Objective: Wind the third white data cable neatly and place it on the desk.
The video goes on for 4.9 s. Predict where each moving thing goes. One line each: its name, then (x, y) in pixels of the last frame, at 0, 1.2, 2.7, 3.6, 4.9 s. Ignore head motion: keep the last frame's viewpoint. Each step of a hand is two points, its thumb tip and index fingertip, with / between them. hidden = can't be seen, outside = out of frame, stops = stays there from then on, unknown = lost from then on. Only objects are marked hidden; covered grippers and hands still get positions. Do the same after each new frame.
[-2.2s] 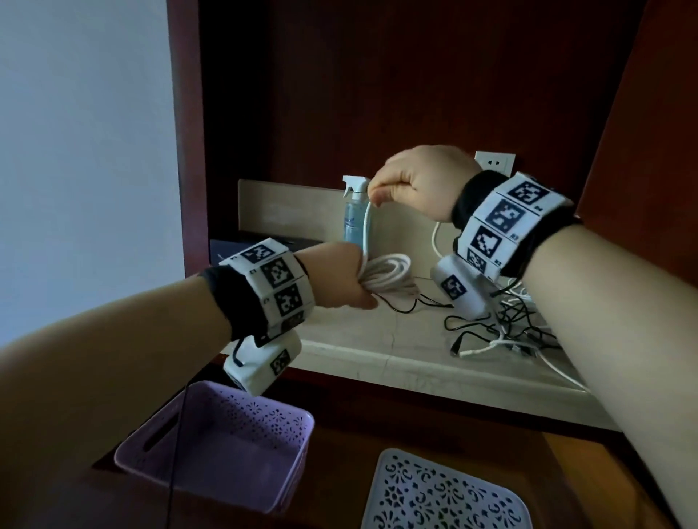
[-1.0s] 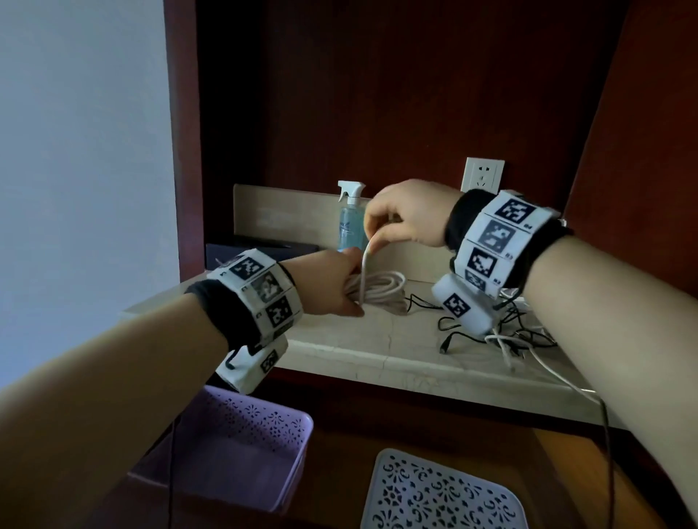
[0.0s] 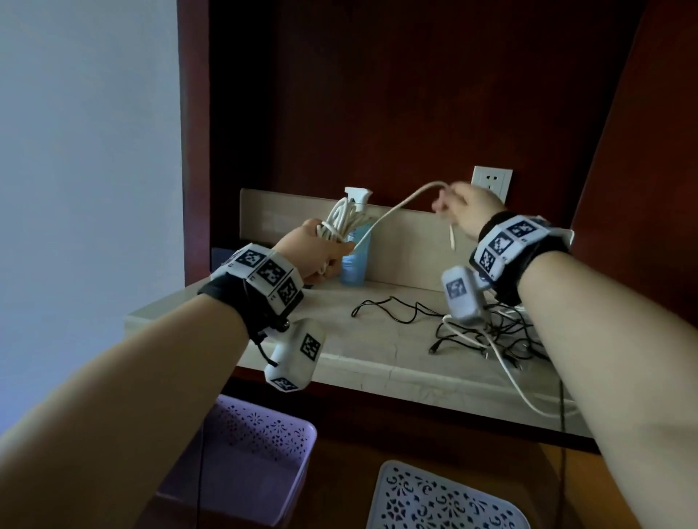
white data cable: (339, 222) (301, 232) (293, 214) (349, 263) (353, 279)
left hand: (352, 245)/(337, 238) (311, 258)/(306, 254) (303, 238)/(303, 233) (352, 287)/(343, 265) (371, 302)/(356, 281)
right hand: (436, 198)/(434, 215) (350, 264)/(354, 279) (354, 294)/(348, 307) (357, 270)/(354, 285) (395, 262)/(382, 264)

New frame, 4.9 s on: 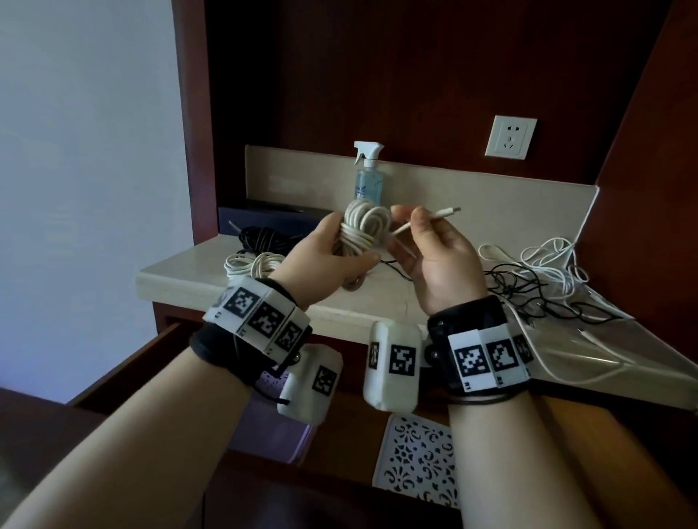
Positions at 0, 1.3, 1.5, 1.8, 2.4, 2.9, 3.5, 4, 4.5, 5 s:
white data cable: (364, 229) (373, 289) (372, 287) (357, 272) (364, 279) (354, 277) (363, 304) (374, 339) (379, 379) (379, 310)
left hand: (383, 254)/(367, 231) (392, 310)/(375, 272) (392, 308)/(380, 269) (378, 293)/(367, 268) (388, 294)/(379, 262) (372, 296)/(365, 257) (366, 336)/(370, 287) (370, 371)/(384, 318) (379, 402)/(406, 360) (370, 326)/(376, 300)
right hand: (409, 210)/(395, 211) (402, 294)/(399, 298) (396, 286)/(394, 287) (393, 286)/(386, 267) (388, 278)/(383, 275) (381, 283)/(417, 261) (415, 268)/(380, 273) (391, 310)/(391, 323) (431, 264)/(432, 276) (410, 282)/(410, 277)

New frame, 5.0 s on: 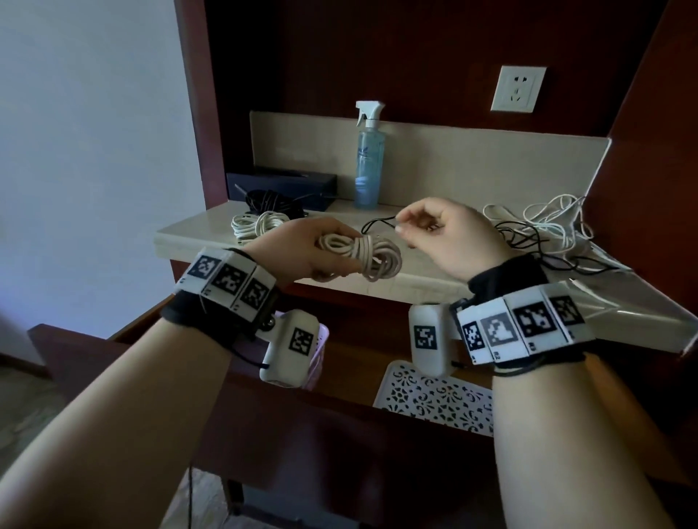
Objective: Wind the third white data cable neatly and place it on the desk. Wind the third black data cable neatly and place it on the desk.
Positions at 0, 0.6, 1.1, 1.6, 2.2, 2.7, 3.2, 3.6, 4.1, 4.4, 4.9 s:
white data cable: (364, 253) (324, 237) (266, 221) stops
black data cable: (380, 222) (380, 222) (380, 222) (380, 222) (380, 222) (380, 222) (380, 222) (380, 222) (461, 147) (468, 87) (481, 87)
left hand: (357, 268)/(363, 245) (308, 233)/(311, 232) (251, 238)/(257, 218) (257, 236)/(261, 214) (253, 201)/(256, 199) (389, 226)/(389, 221) (425, 238)/(424, 231) (409, 229)/(410, 218) (431, 173)/(432, 184) (429, 126)/(432, 140) (380, 157)/(380, 166)
right hand: (392, 225)/(393, 222) (329, 242)/(330, 228) (275, 233)/(284, 219) (275, 235)/(282, 218) (295, 230)/(304, 218) (439, 248)/(440, 252) (516, 255)/(514, 256) (504, 217)/(501, 219) (487, 229)/(492, 201) (473, 215)/(480, 215) (519, 132)/(524, 159)

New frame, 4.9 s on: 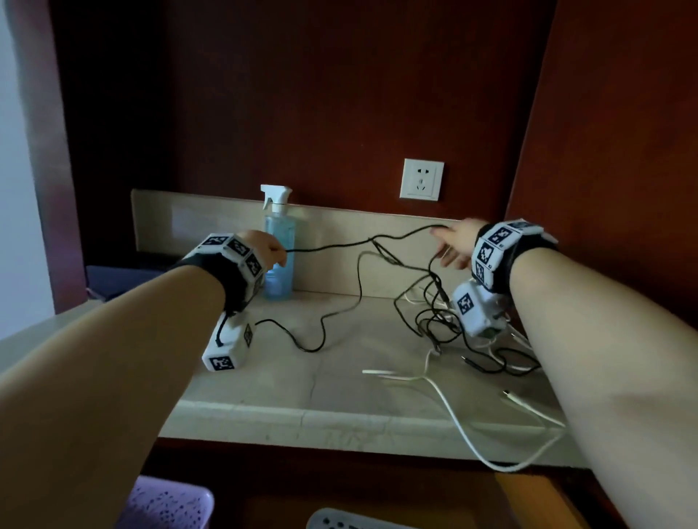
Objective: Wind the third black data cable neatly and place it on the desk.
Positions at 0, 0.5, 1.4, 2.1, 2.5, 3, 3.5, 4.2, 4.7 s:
black data cable: (365, 244) (372, 239) (332, 226) (273, 314) (205, 338) (231, 358) (256, 396) (224, 430) (212, 428)
left hand: (283, 252)/(284, 261) (281, 272)/(275, 274) (319, 222)/(307, 228) (215, 383)/(217, 402) outside (43, 343)/(47, 418) (52, 361)/(134, 345) (25, 387)/(111, 420) (38, 424)/(124, 414)
right hand: (429, 227)/(438, 255) (450, 237)/(450, 252) (396, 218)/(403, 223) (232, 313)/(236, 348) (119, 352)/(105, 368) (183, 427)/(183, 412) (245, 493)/(217, 465) outside/(136, 528) outside

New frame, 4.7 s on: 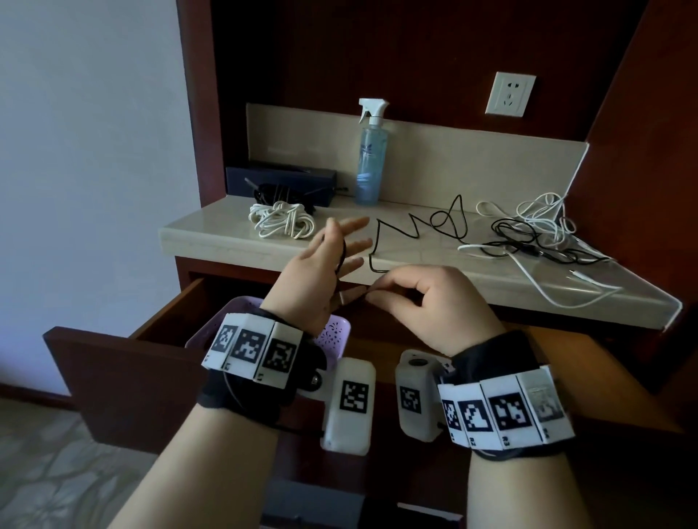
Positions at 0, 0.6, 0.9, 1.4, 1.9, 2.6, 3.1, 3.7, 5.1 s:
black data cable: (374, 259) (366, 265) (363, 280) (367, 275) (377, 248) (378, 220) (366, 244) (364, 269) (385, 250)
left hand: (331, 214)/(371, 215) (311, 208)/(357, 220) (350, 221)/(363, 231) (334, 228)/(345, 217) (322, 236)/(340, 264) (318, 227)/(333, 217) (324, 190)/(338, 194) (370, 219)/(387, 264) (343, 207)/(389, 242)
right hand: (365, 291)/(361, 293) (387, 303)/(373, 302) (388, 295)/(377, 293) (394, 274)/(386, 274) (419, 239)/(410, 233) (418, 238)/(407, 241) (394, 278)/(378, 274) (371, 270)/(380, 270) (407, 265)/(399, 281)

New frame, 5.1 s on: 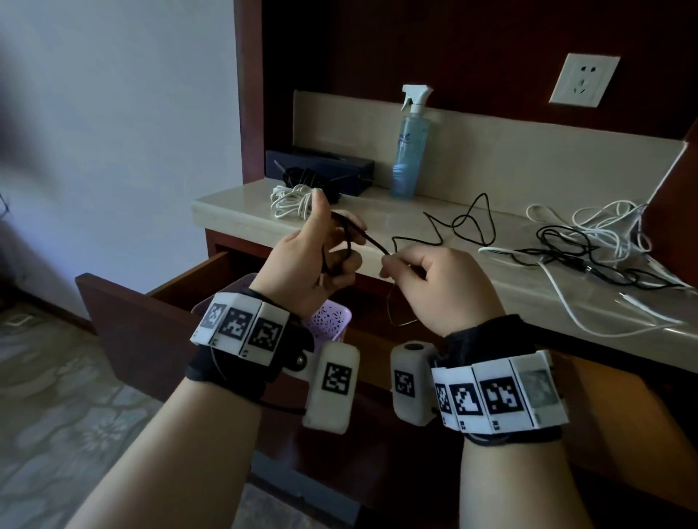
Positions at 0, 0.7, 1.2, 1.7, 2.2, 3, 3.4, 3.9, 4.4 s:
black data cable: (360, 236) (303, 213) (278, 223) (318, 236) (331, 234) (313, 219) (278, 218) (313, 236) (331, 237)
left hand: (318, 186)/(363, 227) (244, 154)/(283, 188) (282, 176)/(289, 199) (320, 189)/(337, 231) (338, 198)/(364, 220) (287, 176)/(316, 198) (237, 169)/(269, 193) (307, 185)/(331, 225) (353, 261)/(353, 250)
right hand: (382, 254)/(376, 271) (342, 237)/(327, 234) (347, 212)/(348, 205) (344, 182)/(344, 182) (370, 173)/(373, 180) (370, 249)/(352, 238) (388, 230)/(378, 230) (346, 204)/(344, 205) (359, 194)/(359, 199)

